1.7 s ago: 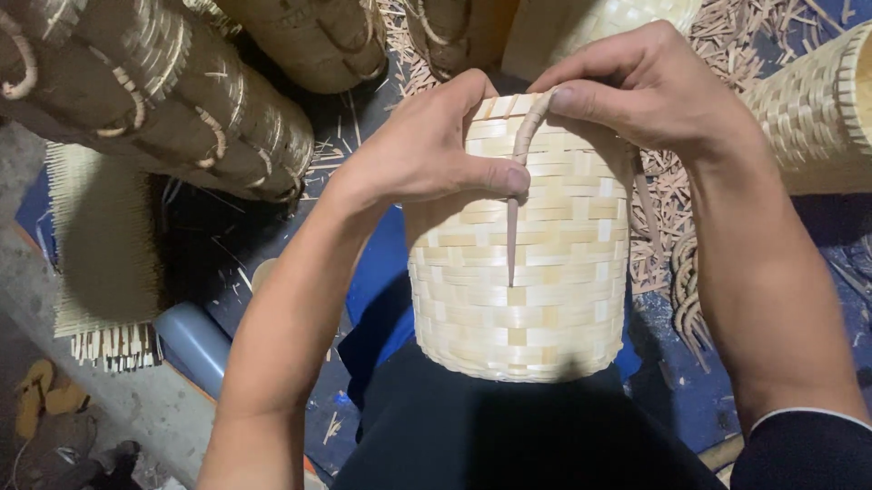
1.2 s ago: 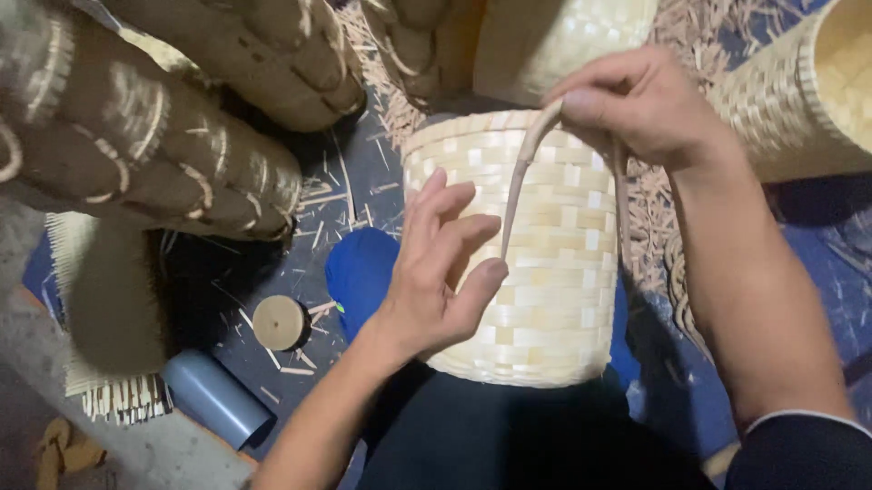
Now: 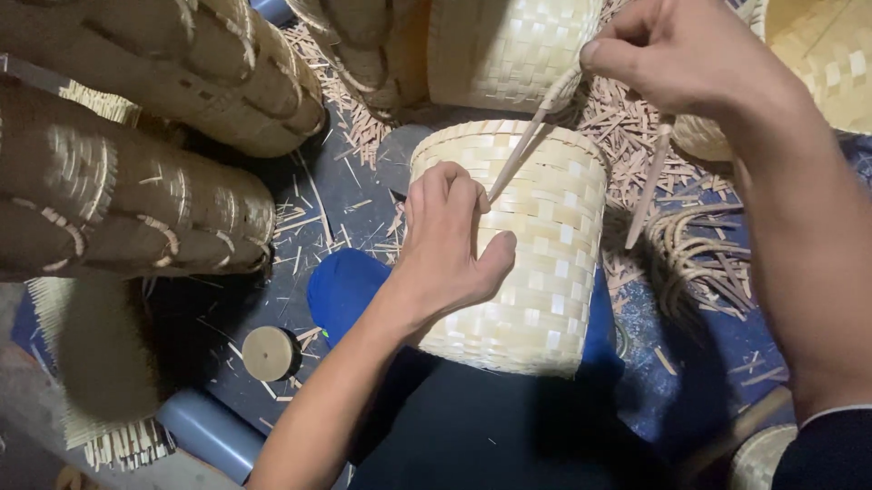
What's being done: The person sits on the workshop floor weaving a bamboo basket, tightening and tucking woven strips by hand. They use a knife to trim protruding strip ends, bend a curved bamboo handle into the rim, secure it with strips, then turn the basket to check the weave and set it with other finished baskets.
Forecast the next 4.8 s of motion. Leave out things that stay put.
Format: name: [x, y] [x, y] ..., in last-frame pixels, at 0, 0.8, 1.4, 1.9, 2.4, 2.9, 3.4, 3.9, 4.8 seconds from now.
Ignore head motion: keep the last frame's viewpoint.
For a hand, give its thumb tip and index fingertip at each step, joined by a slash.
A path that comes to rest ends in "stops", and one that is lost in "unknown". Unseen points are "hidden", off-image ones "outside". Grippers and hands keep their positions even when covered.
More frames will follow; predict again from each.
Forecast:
pale woven bamboo basket: [507, 248] [506, 251] [509, 252] [506, 255] [483, 280] [458, 280] [462, 284] [465, 290] [479, 300]
curved bamboo handle: [589, 65] [559, 91] [546, 104] [529, 138] [495, 148] [438, 157] [448, 146] [406, 150] [462, 178]
left hand: [503, 241]/[478, 205] [503, 285]/[471, 246] [510, 306]/[480, 264] [507, 300]/[471, 260] [447, 160]/[456, 135] [406, 156]/[414, 146] [408, 153]/[427, 146] [358, 148]/[418, 154] [434, 172]/[453, 157]
right hand: [593, 58]/[605, 74] [561, 92]/[555, 90] [545, 101]/[537, 100] [530, 138]/[519, 135] [491, 125]/[477, 96] [484, 252]/[452, 149] [473, 180]/[484, 138] [417, 163]/[432, 157] [482, 206]/[502, 209]

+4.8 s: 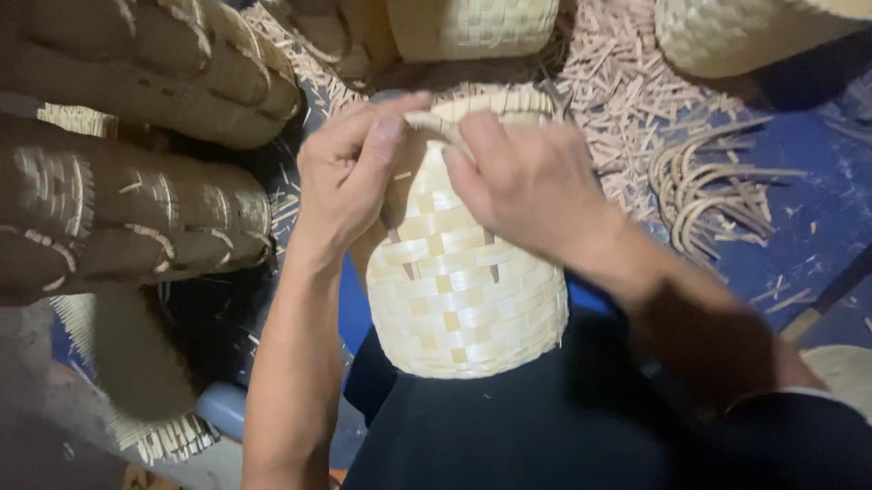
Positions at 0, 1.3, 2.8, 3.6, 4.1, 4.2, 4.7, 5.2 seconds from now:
pale woven bamboo basket: [463, 252] [450, 222] [453, 232] [511, 219] [503, 222] [503, 216] [494, 208] [489, 206]
curved bamboo handle: [428, 122] [374, 109] [398, 120] [395, 290] [396, 288] [398, 276] [372, 255] [375, 246]
left hand: [393, 119]/[416, 101] [506, 304]/[475, 264] [371, 164]/[327, 115] [445, 274]/[412, 239] [429, 264]/[414, 255] [430, 256]/[414, 246] [448, 300]/[420, 255] [442, 297]/[428, 279]
right hand: [455, 151]/[476, 151] [391, 127]/[418, 116] [460, 123]/[462, 121] [588, 144]/[553, 110] [575, 160]/[549, 125] [576, 150]/[548, 117] [540, 90]/[510, 99] [537, 92]/[501, 103]

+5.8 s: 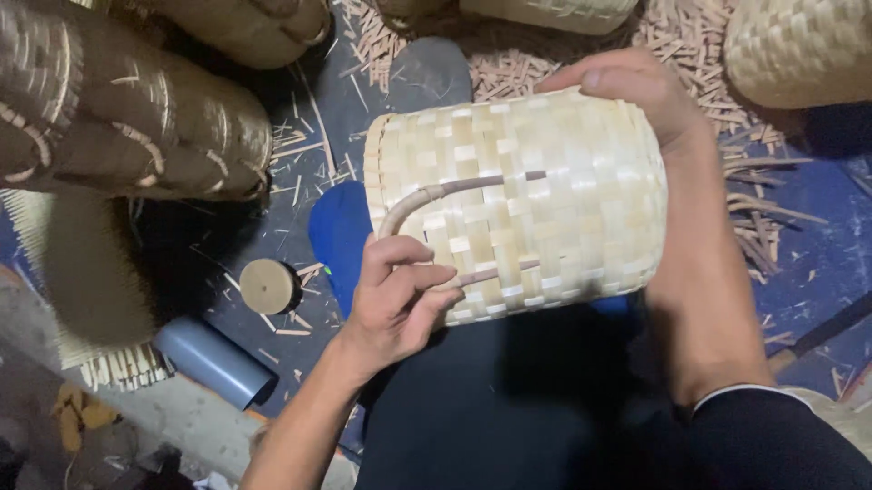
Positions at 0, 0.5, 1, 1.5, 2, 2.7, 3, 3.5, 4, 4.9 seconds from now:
pale woven bamboo basket: [518, 207] [521, 203] [368, 202] [315, 214] [462, 145] [482, 193] [485, 197] [493, 204] [488, 204] [485, 231]
curved bamboo handle: [392, 229] [404, 267] [312, 306] hidden hidden hidden hidden hidden hidden hidden
curved bamboo handle: hidden hidden hidden hidden hidden [590, 58] [586, 64] [582, 85] [584, 89] [633, 36]
left hand: [456, 294]/[448, 275] [415, 294]/[397, 214] [254, 194]/[258, 148] [185, 255]/[198, 231] [302, 185]/[331, 157] [334, 180]/[338, 156] [356, 185]/[359, 159] [357, 172]/[359, 155] [350, 154]/[365, 157] [442, 129]/[422, 131]
right hand: [592, 76]/[558, 76] [606, 95]/[561, 98] [684, 59]/[669, 35] [655, 114]/[675, 96] [642, 61]/[568, 63] [604, 151]/[592, 94] [604, 157]/[591, 97] [606, 184]/[591, 119] [618, 189]/[598, 122] [667, 70]/[630, 16]

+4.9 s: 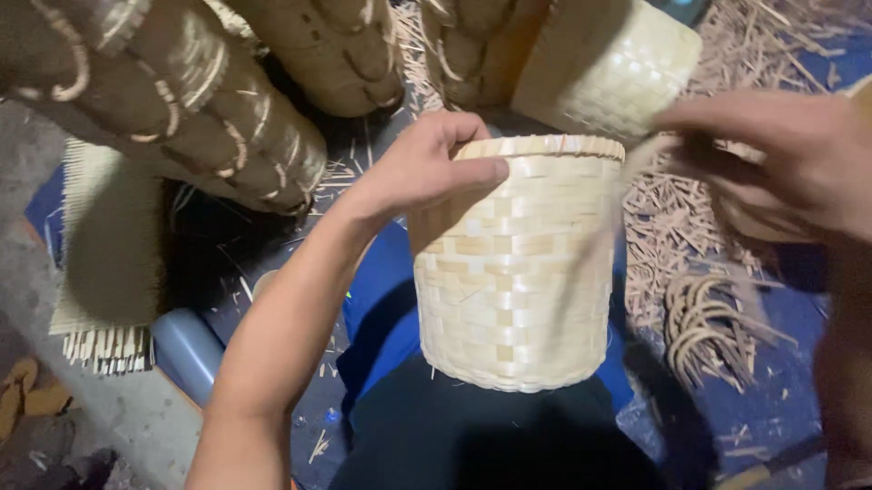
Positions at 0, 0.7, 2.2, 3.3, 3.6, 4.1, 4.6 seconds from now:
pale woven bamboo basket: [515, 261] [518, 266] [540, 258] [537, 253] [533, 260] [536, 258] [548, 273]
curved bamboo handle: [654, 147] [564, 141] [598, 113] [599, 129] [587, 134] [567, 163] [539, 160]
left hand: [503, 172]/[485, 172] [512, 213]/[500, 169] [528, 274]/[511, 240] [527, 309]/[502, 263] [519, 318]/[502, 288] [537, 315]/[506, 280] [527, 166]/[525, 113]
right hand: [676, 175]/[654, 133] [560, 150]/[543, 138] [619, 110]/[603, 111] [606, 134]/[592, 120] [588, 135]/[576, 124] [568, 167]/[561, 163] [531, 144]/[522, 132]

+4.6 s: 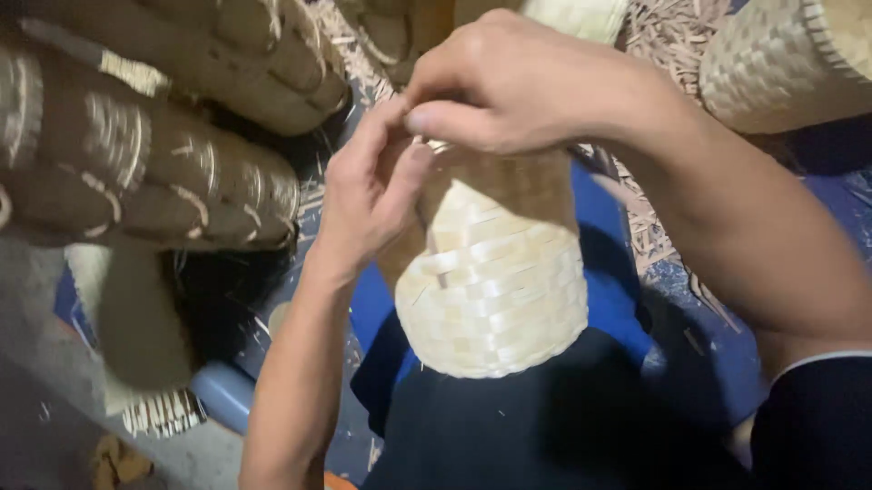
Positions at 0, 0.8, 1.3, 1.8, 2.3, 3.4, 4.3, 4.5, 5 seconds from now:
pale woven bamboo basket: [490, 259] [477, 247] [470, 245] [468, 252] [462, 250] [489, 251] [570, 232] [559, 229] [554, 216]
curved bamboo handle: [443, 143] [433, 147] [433, 140] [408, 133] [418, 142] [441, 166] [466, 268] [460, 266] [438, 237]
left hand: [429, 155]/[411, 96] [395, 156]/[401, 136] [398, 145]/[409, 124] [359, 129]/[416, 125] [366, 135]/[414, 127] [396, 142]/[404, 135] [514, 276]/[484, 247] [502, 267]/[476, 252] [472, 271]/[458, 226]
right hand: [424, 131]/[419, 117] [472, 220]/[484, 182] [469, 208]/[489, 164] [421, 152]/[434, 132] [436, 161]/[451, 150] [482, 189]/[513, 190] [614, 177]/[590, 137] [598, 171]/[580, 136] [588, 137]/[575, 124]

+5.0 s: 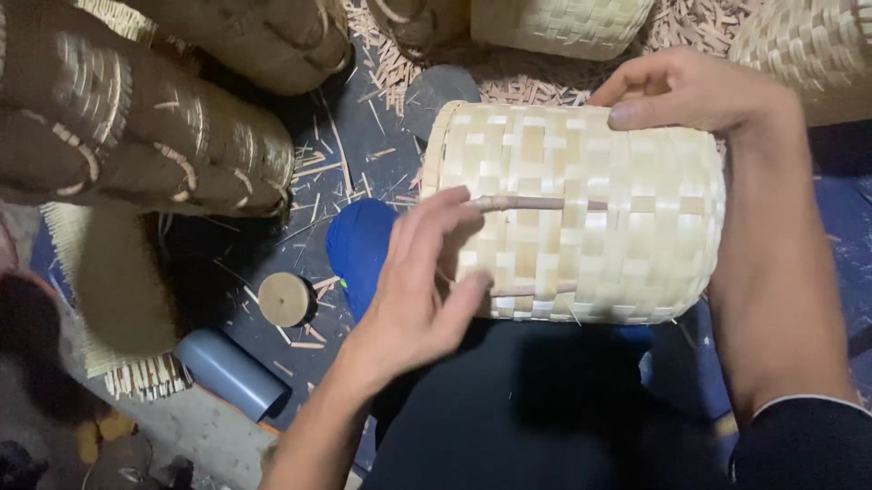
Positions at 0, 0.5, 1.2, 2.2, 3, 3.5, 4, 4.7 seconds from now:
pale woven bamboo basket: [572, 212] [557, 219] [565, 218] [546, 228] [419, 282] [422, 276] [420, 278] [413, 275]
curved bamboo handle: [450, 231] [429, 246] [435, 246] [426, 265] [384, 162] stops
left hand: [486, 270]/[473, 220] [505, 306]/[471, 279] [503, 314]/[478, 280] [496, 312]/[468, 280] [374, 184]/[395, 128] [373, 251]/[337, 135] [367, 257]/[341, 141] [362, 256]/[352, 139]
right hand: [612, 127]/[596, 111] [587, 131]/[577, 115] [589, 118]/[561, 108] [567, 141]/[536, 125] [484, 114]/[451, 59] [479, 237]/[427, 100] [480, 216]/[438, 105] [466, 192]/[435, 90]

